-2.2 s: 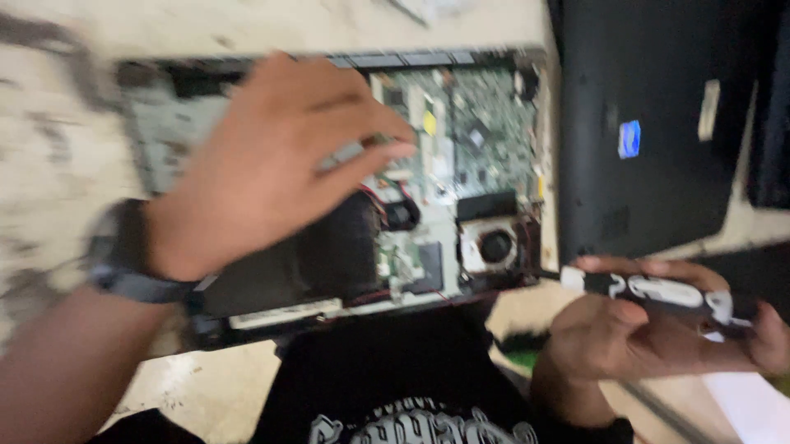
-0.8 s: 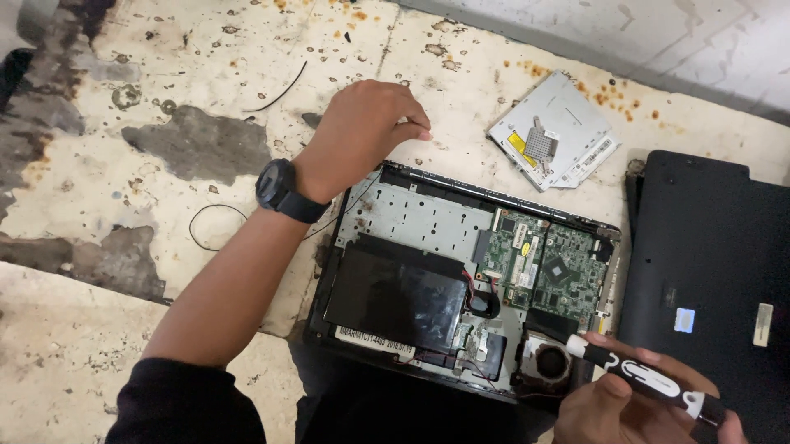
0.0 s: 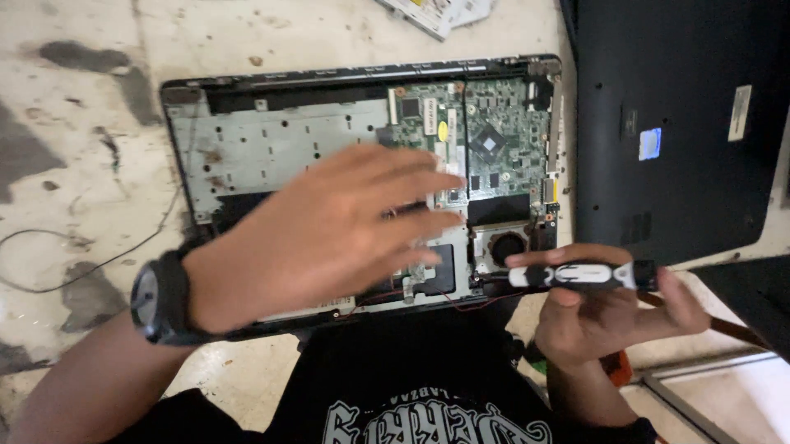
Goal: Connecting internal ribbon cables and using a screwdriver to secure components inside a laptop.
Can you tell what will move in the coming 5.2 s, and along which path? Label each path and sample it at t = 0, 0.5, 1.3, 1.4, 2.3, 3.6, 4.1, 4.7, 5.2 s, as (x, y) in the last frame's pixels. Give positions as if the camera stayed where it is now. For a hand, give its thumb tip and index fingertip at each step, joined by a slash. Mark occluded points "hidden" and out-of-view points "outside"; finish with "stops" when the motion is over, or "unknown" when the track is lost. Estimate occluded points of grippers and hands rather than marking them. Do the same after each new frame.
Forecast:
black and white screwdriver: (570, 275) (562, 283) (537, 333) (528, 330) (522, 317) (528, 305) (525, 318) (569, 317) (630, 285)
left hand: (432, 255)/(459, 219) (440, 300)/(472, 249) (432, 295)/(462, 246) (431, 295)/(462, 246) (431, 293)/(457, 248) (429, 288)/(457, 246) (429, 289)/(461, 247) (429, 285)/(459, 246) (411, 296)/(430, 281)
right hand: (565, 282)/(654, 288) (560, 290)/(634, 297) (537, 340)/(519, 297) (553, 360)/(535, 311) (516, 321)/(580, 348) (521, 314)/(596, 331) (522, 319)/(589, 357) (567, 316)/(652, 347) (706, 308)/(602, 248)

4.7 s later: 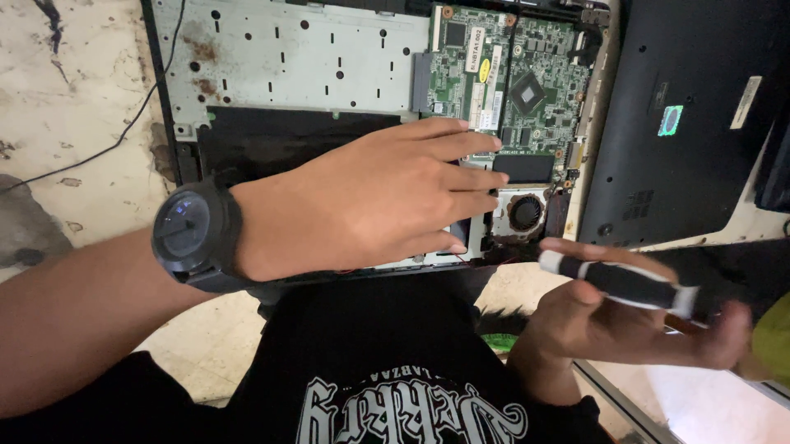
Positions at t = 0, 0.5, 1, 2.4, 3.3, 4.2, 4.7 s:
black and white screwdriver: (617, 282) (680, 253) (677, 208) (637, 194) (634, 191) (633, 182) (672, 178)
left hand: (455, 245)/(491, 205) (517, 238)/(516, 227) outside (573, 251)/(588, 184) (560, 263)/(586, 180) (584, 269)/(592, 179) (537, 264)/(567, 184)
right hand: (607, 282)/(724, 312) (764, 277)/(652, 216) (704, 200)/(656, 180) (579, 195)/(586, 171) (580, 193)/(585, 172) (580, 190)/(583, 169) (603, 197)/(601, 159)

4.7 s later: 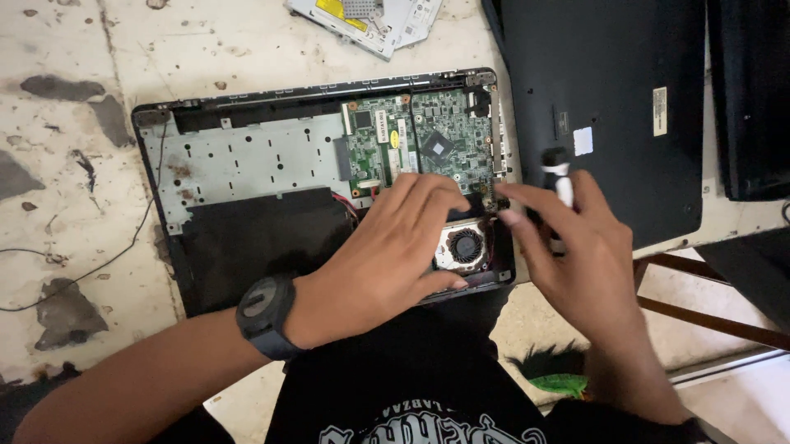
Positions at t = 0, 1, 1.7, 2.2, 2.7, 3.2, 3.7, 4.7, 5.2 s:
black and white screwdriver: (559, 195) outside outside (630, 40) (609, 215) (594, 206) (592, 196) (550, 211) (559, 214)
laptop cooling fan: (464, 245) outside outside outside outside outside hidden hidden hidden
left hand: (466, 285)/(463, 216) (445, 420)/(405, 344) (329, 384)/(402, 345) (460, 260)/(433, 248) (465, 320)/(490, 257) (462, 318)/(510, 256) (457, 319)/(487, 256) (454, 316)/(477, 247) (455, 319)/(479, 251)
right hand: (508, 220)/(501, 189) outside outside (597, 67)/outside (588, 223)/(661, 174) (568, 213)/(622, 191) (566, 201)/(652, 177) (542, 221)/(594, 222) (548, 227)/(609, 218)

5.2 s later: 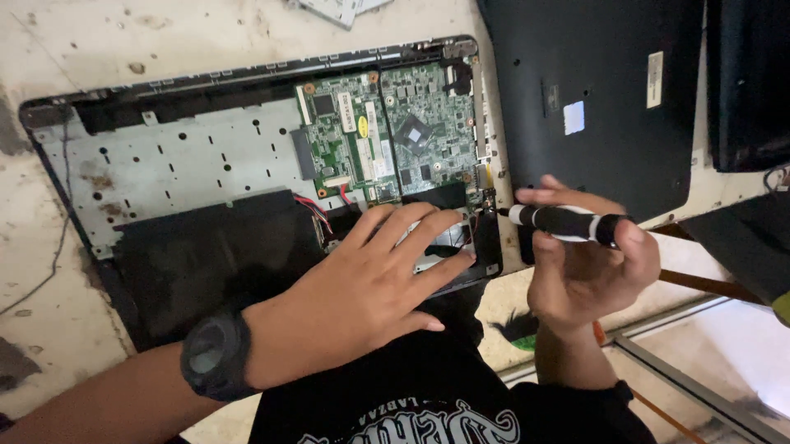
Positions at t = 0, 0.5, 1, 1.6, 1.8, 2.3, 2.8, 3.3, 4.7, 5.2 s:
black and white screwdriver: (559, 221) (559, 224) (570, 212) (566, 216) (562, 216) (563, 211) (563, 228) (563, 214) (607, 220) (563, 222)
left hand: (443, 330)/(466, 256) (442, 329)/(464, 258) (441, 329)/(466, 256) (441, 327)/(463, 256) (441, 326)/(462, 257) (440, 325)/(462, 256) (441, 325)/(463, 256) (439, 326)/(460, 256) (443, 266)/(464, 244) (240, 126)/(272, 111)
right hand: (544, 231)/(621, 232) (561, 233)/(631, 232) (553, 231)/(648, 208) (570, 231)/(643, 213) (540, 231)/(637, 216) (561, 222)/(638, 206) (546, 233)/(638, 231) (545, 230)/(654, 201) (593, 235)/(721, 188) (554, 211)/(667, 187)

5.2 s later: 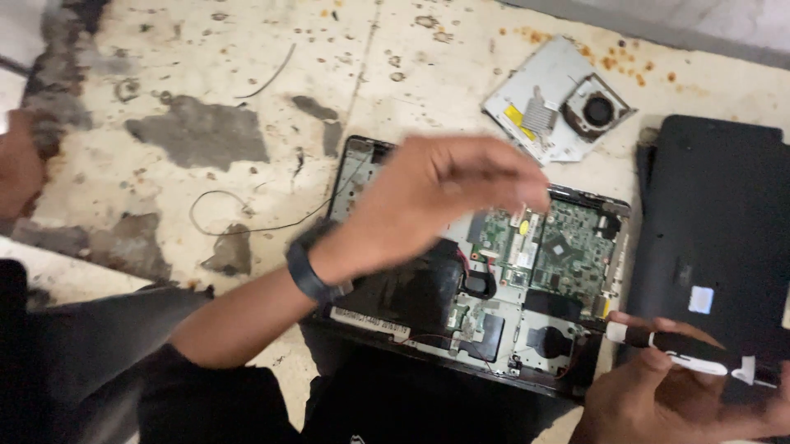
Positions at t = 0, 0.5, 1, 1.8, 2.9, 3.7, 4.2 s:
black and white screwdriver: (679, 350) (660, 344) (640, 365) (405, 327) (365, 346) (366, 346) (361, 353)
left hand: (524, 189)/(539, 189) (430, 108)/(427, 116) (483, 168)/(483, 155) (496, 313)/(508, 266) (502, 311)/(524, 263) stops
right hand: (672, 338)/(783, 358) (650, 342)/(754, 365) (618, 364)/(688, 380) (404, 327)/(427, 327) (366, 360)/(354, 357) (380, 361)/(377, 358) (380, 368)/(368, 362)

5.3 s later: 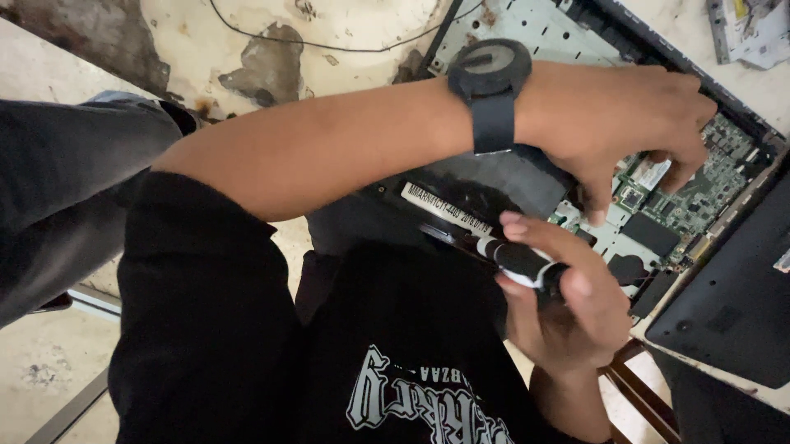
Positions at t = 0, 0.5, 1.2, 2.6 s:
black and white screwdriver: (518, 261) (525, 254) (517, 282) outside
left hand: (594, 230)/(661, 183) (593, 228)/(661, 184) (593, 230)/(662, 185) outside
right hand: (503, 276)/(590, 281) (514, 276)/(597, 273) (491, 273)/(572, 329) outside

